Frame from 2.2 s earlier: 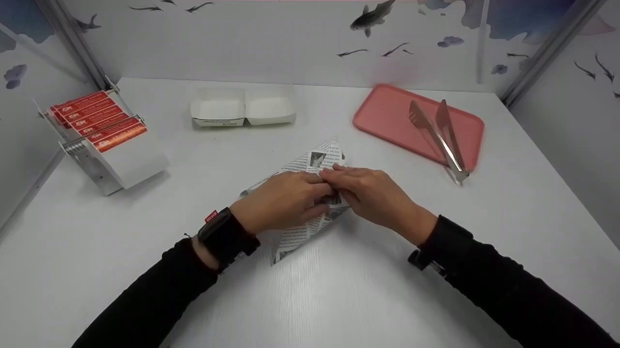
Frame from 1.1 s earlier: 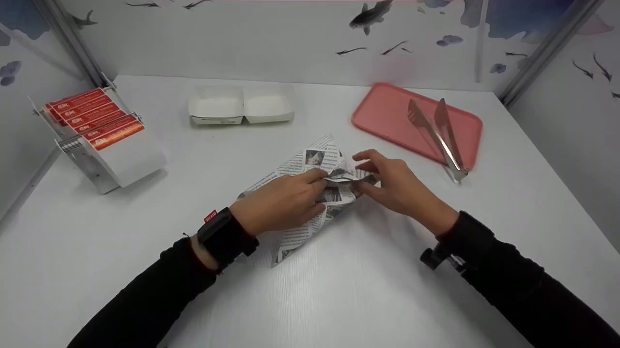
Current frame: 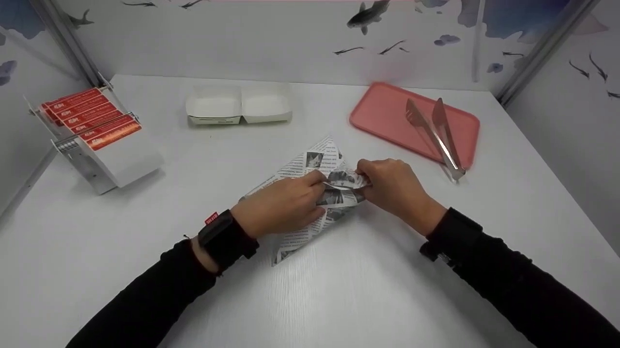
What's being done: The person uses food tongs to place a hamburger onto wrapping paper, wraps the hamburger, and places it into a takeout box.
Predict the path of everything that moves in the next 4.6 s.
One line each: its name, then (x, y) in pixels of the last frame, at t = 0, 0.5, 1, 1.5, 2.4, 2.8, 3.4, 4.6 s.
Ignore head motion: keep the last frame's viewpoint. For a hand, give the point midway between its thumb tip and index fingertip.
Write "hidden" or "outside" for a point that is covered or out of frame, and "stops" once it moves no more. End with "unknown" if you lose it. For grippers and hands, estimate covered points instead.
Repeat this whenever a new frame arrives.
newspaper-print wrapping paper: (314, 197) (316, 198) (314, 199) (307, 207) (300, 205) (300, 204) (301, 205) (311, 209)
left hand: (326, 203) (327, 206) (331, 202) (323, 196) (327, 150) (325, 148) (320, 150) (320, 185)
right hand: (368, 184) (370, 183) (336, 200) (330, 197) (320, 204) (321, 205) (319, 206) (343, 195)

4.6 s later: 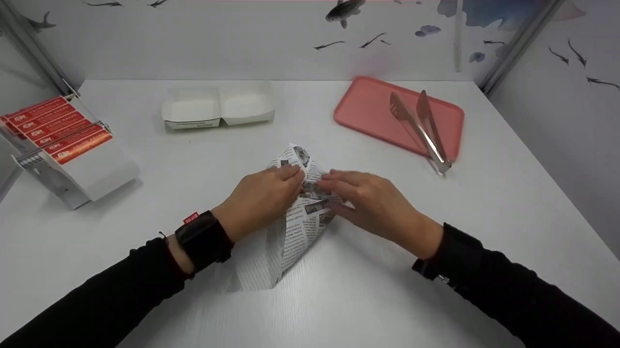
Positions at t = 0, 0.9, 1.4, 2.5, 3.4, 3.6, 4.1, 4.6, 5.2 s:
newspaper-print wrapping paper: (296, 213) (300, 214) (299, 214) (298, 214) (293, 199) (291, 198) (288, 197) stops
left hand: (304, 187) (298, 188) (309, 185) (306, 194) (301, 214) (301, 218) (311, 229) (299, 239) (300, 237)
right hand: (328, 197) (357, 194) (345, 190) (328, 192) (309, 215) (307, 218) (328, 206) (341, 200) (338, 186)

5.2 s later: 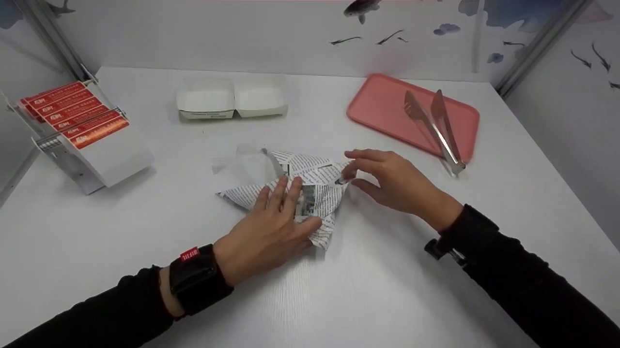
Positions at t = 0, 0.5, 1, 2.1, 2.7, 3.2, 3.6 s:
newspaper-print wrapping paper: (296, 191) (290, 184) (290, 183) (285, 192) stops
left hand: (311, 231) (307, 206) (299, 204) (220, 179) (247, 164) (246, 168) (245, 182)
right hand: (351, 183) (311, 199) (306, 195) (302, 193) (298, 197) (303, 201) (304, 201)

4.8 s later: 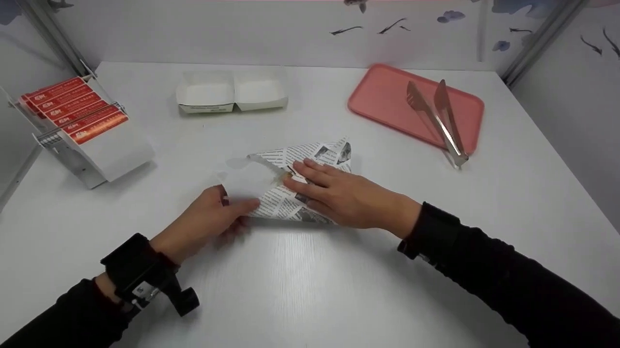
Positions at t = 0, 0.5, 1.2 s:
newspaper-print wrapping paper: (285, 185) (288, 184) (302, 182)
left hand: (258, 205) (258, 196) (291, 166)

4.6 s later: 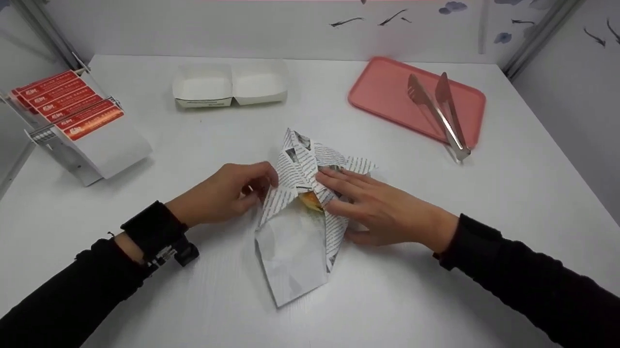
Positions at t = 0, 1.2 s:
newspaper-print wrapping paper: (305, 211) (311, 194)
right hand: (343, 221) (355, 209)

